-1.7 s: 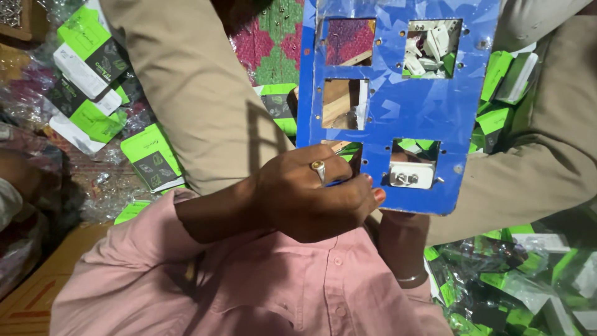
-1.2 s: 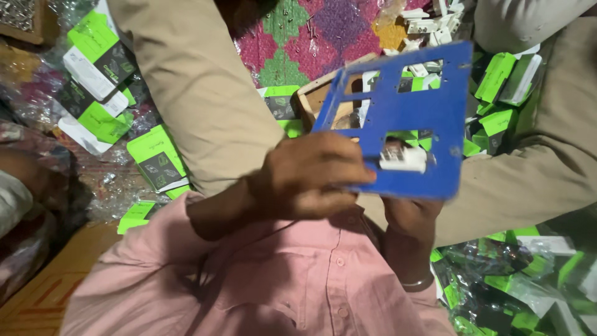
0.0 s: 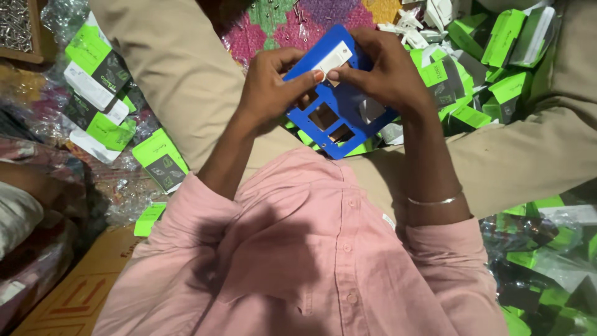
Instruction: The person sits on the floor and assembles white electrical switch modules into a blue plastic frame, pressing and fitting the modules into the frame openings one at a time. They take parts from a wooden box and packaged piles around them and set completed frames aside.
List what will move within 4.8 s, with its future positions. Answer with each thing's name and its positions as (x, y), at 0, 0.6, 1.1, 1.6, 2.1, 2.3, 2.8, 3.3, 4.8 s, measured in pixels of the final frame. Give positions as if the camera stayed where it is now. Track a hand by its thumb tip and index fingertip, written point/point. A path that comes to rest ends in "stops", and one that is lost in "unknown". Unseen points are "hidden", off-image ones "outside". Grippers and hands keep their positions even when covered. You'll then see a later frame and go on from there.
white switch module: (332, 61) (334, 65) (335, 71) (341, 68) (338, 69) (336, 71) (339, 72) (337, 72) (332, 58)
right hand: (331, 78)/(336, 53) (333, 82)/(336, 58) (335, 87)/(339, 63) (328, 88)/(342, 50) (326, 86)/(339, 64) (324, 90)/(339, 61) (324, 87)/(337, 58) (318, 92)/(340, 62) (322, 80)/(334, 75)

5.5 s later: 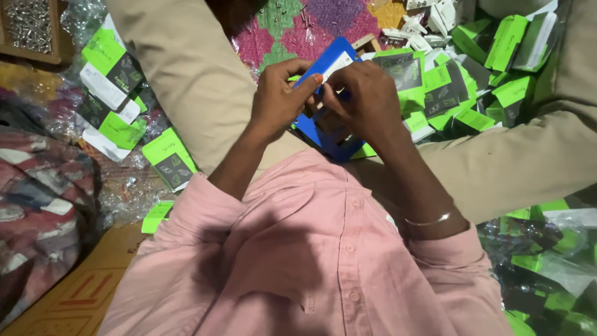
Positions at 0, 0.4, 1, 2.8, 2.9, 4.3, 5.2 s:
blue plastic switch frame: (336, 101) (341, 101) (340, 103) (333, 114) (332, 113) (344, 105) (348, 109)
white switch module: (337, 67) (337, 66) (336, 68) (322, 89) (323, 88) (343, 73) (349, 78)
left hand: (319, 78)/(322, 74) (319, 78)/(321, 75) (320, 80)/(323, 76) (311, 97)/(309, 91) (310, 95)/(308, 89) (327, 85)/(330, 70) (333, 91)/(339, 73)

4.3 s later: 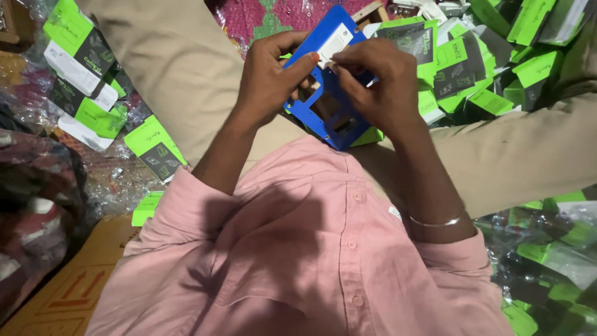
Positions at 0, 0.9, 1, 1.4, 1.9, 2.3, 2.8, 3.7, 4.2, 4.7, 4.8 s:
blue plastic switch frame: (336, 80) (340, 85) (342, 87) (342, 87) (348, 93) (351, 96) (348, 90) (341, 86) (322, 94) (323, 99) (322, 99)
white switch module: (334, 44) (341, 49) (344, 51) (342, 52) (349, 61) (354, 63) (344, 60) (309, 50) (269, 73) stops
left hand: (317, 57)/(320, 40) (323, 65)/(330, 43) (324, 67)/(331, 47) (326, 69)/(331, 47) (330, 74)/(335, 51) (331, 76)/(336, 53) (325, 71)/(330, 53) (302, 73)/(302, 47) (269, 75)/(273, 66) (265, 73)/(272, 74) (265, 74)/(271, 73)
right hand: (340, 68)/(338, 56) (334, 75)/(337, 66) (335, 77)/(340, 69) (339, 79)/(351, 56) (338, 85)/(352, 39) (339, 83)/(354, 41) (354, 79)/(362, 36) (394, 6)/(386, 15) unknown

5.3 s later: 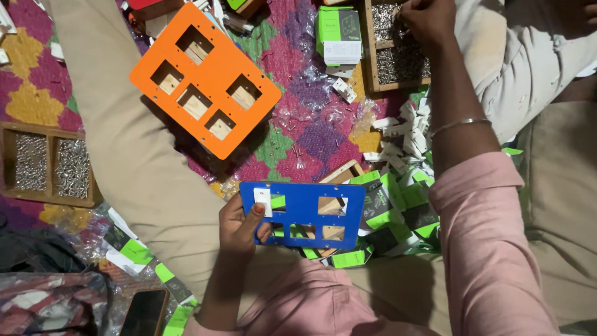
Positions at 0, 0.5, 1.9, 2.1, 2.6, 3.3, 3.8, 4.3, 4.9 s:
blue plastic switch frame: (303, 216) (297, 221) (309, 197) (319, 194) (347, 189) (325, 157) (271, 150) (266, 146) (290, 145)
white switch module: (262, 202) (256, 206) (283, 177) (283, 179) (300, 208) (300, 182) (268, 170) (268, 166) (284, 170)
left hand: (260, 203)/(265, 199) (246, 203)/(259, 200) (269, 178)/(281, 170) (250, 178)/(274, 174) (289, 202)/(301, 197) (291, 184)/(296, 168) (264, 177)/(260, 159) (260, 173)/(258, 157) (276, 177)/(276, 164)
right hand: (396, 1)/(399, 4) (383, 27)/(387, 20) (352, 224)/(342, 217) (343, 240)/(331, 235) (372, 220)/(371, 226) (427, 166)/(408, 149) (369, 135)/(371, 129) (323, 133)/(325, 127) (357, 136)/(364, 138)

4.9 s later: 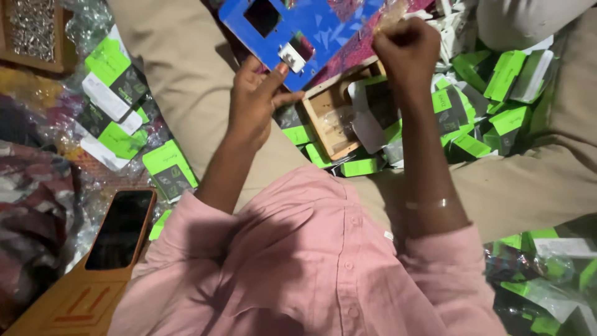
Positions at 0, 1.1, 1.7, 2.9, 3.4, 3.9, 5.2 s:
blue plastic switch frame: (303, 26) (333, 30) (332, 31) (327, 37) (324, 34) (326, 36) (373, 67)
white switch module: (292, 58) (322, 61) (323, 60) (322, 57) (320, 56) (322, 57) (333, 90)
left hand: (283, 64)/(284, 51) (315, 70)/(314, 61) (316, 70)/(316, 62) (319, 72)/(310, 48) (317, 71)/(309, 50) (315, 69)/(307, 51) (320, 90)/(328, 87)
right hand: (375, 33)/(383, 35) (328, 87)/(334, 80) (333, 79)/(336, 74) (330, 91)/(339, 78) (326, 95)/(338, 73) (330, 90)/(345, 77) (369, 89)/(371, 76)

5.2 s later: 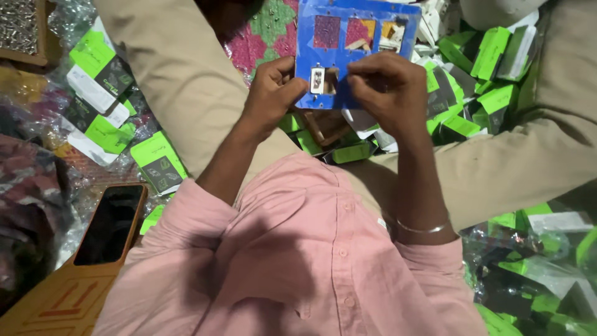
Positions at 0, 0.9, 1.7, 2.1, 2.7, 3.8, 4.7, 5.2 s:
blue plastic switch frame: (354, 54) (353, 82) (334, 105) (337, 113) (339, 115) (338, 114) (343, 102) (350, 92)
white switch module: (317, 80) (312, 88) (302, 94) (305, 101) (306, 100) (305, 101) (306, 80) (313, 75)
left hand: (305, 81)/(312, 77) (309, 69)/(308, 87) (306, 68)/(303, 93) (311, 77)/(304, 100) (310, 76)/(308, 100) (309, 77)/(310, 100) (309, 56)/(311, 76) (317, 48)/(316, 75)
right hand: (353, 76)/(353, 64) (328, 82)/(327, 74) (317, 90)/(317, 80) (324, 100)/(322, 89) (325, 104)/(328, 88) (319, 118)/(328, 92) (316, 99)/(328, 72) (324, 91)/(335, 60)

